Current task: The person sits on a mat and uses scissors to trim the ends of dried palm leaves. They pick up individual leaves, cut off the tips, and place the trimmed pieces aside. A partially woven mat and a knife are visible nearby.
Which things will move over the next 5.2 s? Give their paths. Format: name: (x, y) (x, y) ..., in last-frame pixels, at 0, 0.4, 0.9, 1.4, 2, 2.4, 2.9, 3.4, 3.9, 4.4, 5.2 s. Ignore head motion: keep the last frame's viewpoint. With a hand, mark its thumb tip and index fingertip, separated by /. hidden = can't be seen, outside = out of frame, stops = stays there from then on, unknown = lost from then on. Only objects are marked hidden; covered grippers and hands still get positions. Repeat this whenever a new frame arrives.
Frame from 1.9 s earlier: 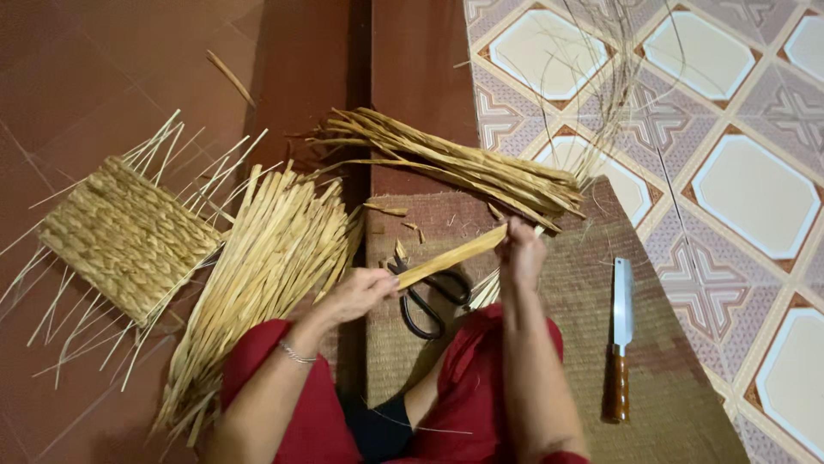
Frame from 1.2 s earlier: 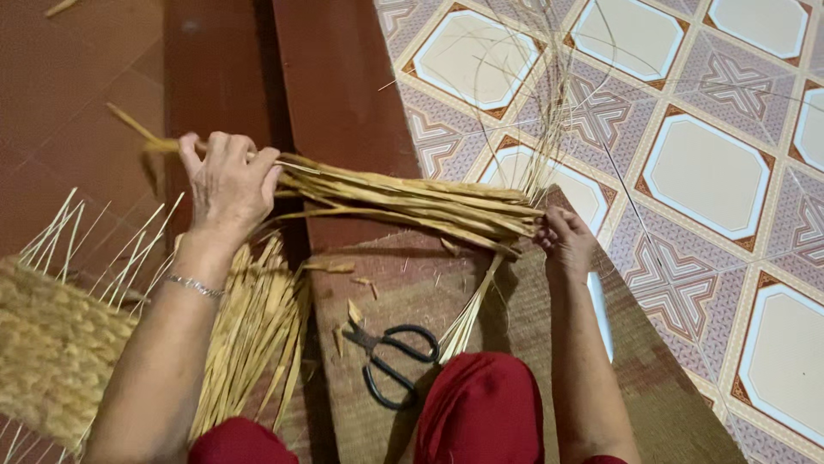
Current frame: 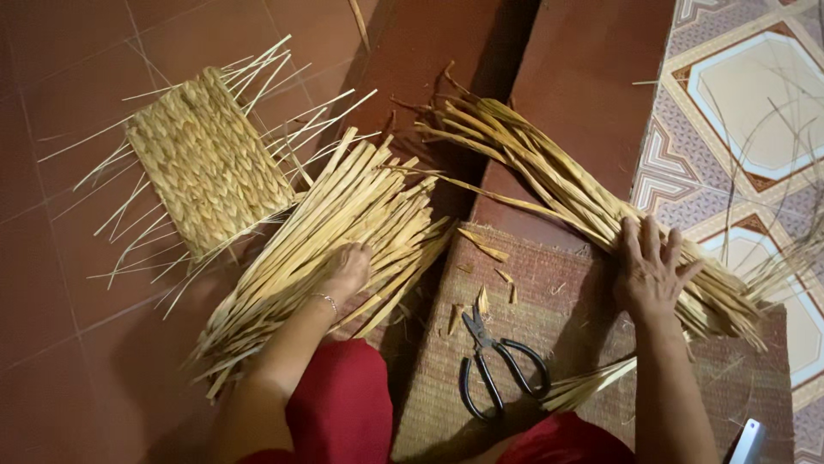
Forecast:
black scissors: (493, 360) (493, 360) (493, 360) (483, 333) (504, 320) (530, 349) (492, 371) (489, 368) (492, 373) (487, 356) (491, 364)
dried palm leaf: hidden (376, 250) (499, 302) (483, 277) (461, 279) (472, 283) (475, 292) (475, 296) (475, 297) (472, 294) (472, 306)
left hand: (364, 266)/(362, 259) (374, 257)/(373, 256) (452, 318)/(466, 299) (483, 279)/(485, 270) (463, 266)/(455, 265) (483, 286)/(460, 276) (478, 281)/(481, 283) (476, 281)/(483, 274) (476, 285)/(479, 278) (475, 281)/(480, 281) (481, 289)/(485, 290)
right hand: (631, 265)/(629, 219) (563, 275)/(570, 257) (526, 301)/(521, 296) (499, 346)/(517, 313) (524, 323)/(531, 302) (517, 349)/(530, 301) (472, 364)/(516, 310) (470, 361)/(512, 314) (470, 367)/(509, 314) (466, 353)/(501, 310) (476, 353)/(500, 317)

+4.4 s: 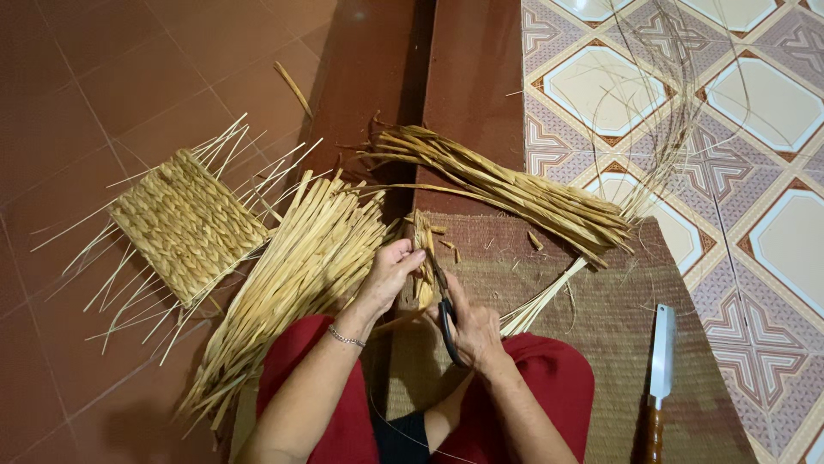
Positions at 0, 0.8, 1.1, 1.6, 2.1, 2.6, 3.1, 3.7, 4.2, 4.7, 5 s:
black scissors: (445, 304) (448, 303) (449, 303) (452, 304) (454, 305) (468, 293) (454, 294) stops
dried palm leaf: (424, 266) (425, 271) (430, 275) (427, 279) (429, 285) (421, 289) (422, 264) (463, 277) (477, 275) (476, 294) (479, 282)
left hand: (423, 254)/(427, 254) (427, 255)/(432, 257) (428, 258)/(429, 263) (427, 259)/(427, 265) (431, 266)/(430, 272) (432, 267)/(428, 275) (426, 253)/(437, 246) (453, 275)/(459, 267) (447, 287)/(445, 294) (441, 298)/(438, 303) (427, 283)/(424, 289)
right hand: (431, 310)/(448, 270) (437, 304)/(446, 271) (436, 300)/(450, 264) (439, 304)/(451, 270) (445, 304)/(449, 279) (459, 272)/(453, 281) (450, 290)/(463, 272) (496, 257)/(480, 253) (524, 254)/(509, 248) (552, 256)/(545, 260) (547, 248)/(559, 240)

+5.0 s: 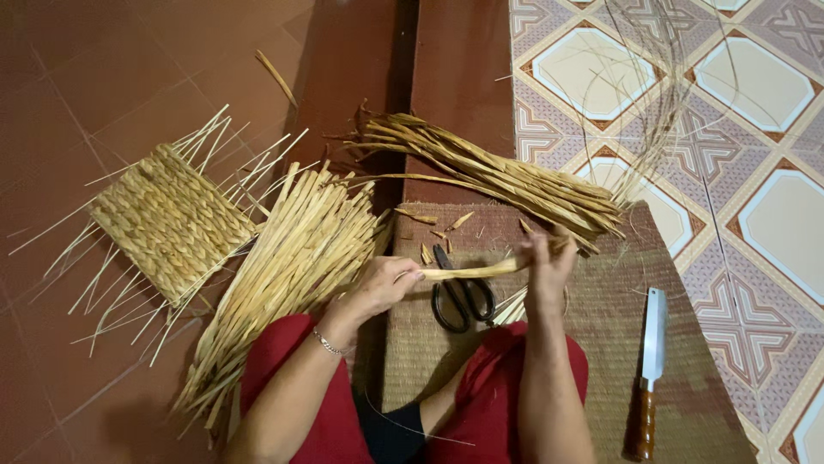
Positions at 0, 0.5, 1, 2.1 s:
dried palm leaf: (471, 272) (428, 268) (431, 274) (436, 281)
left hand: (419, 274)/(416, 280) (401, 260)/(410, 242) (409, 277)/(404, 287) (433, 285)/(437, 275)
right hand: (540, 236)/(551, 227) (441, 285)/(438, 271) (452, 270)/(448, 265) (446, 275)/(442, 273)

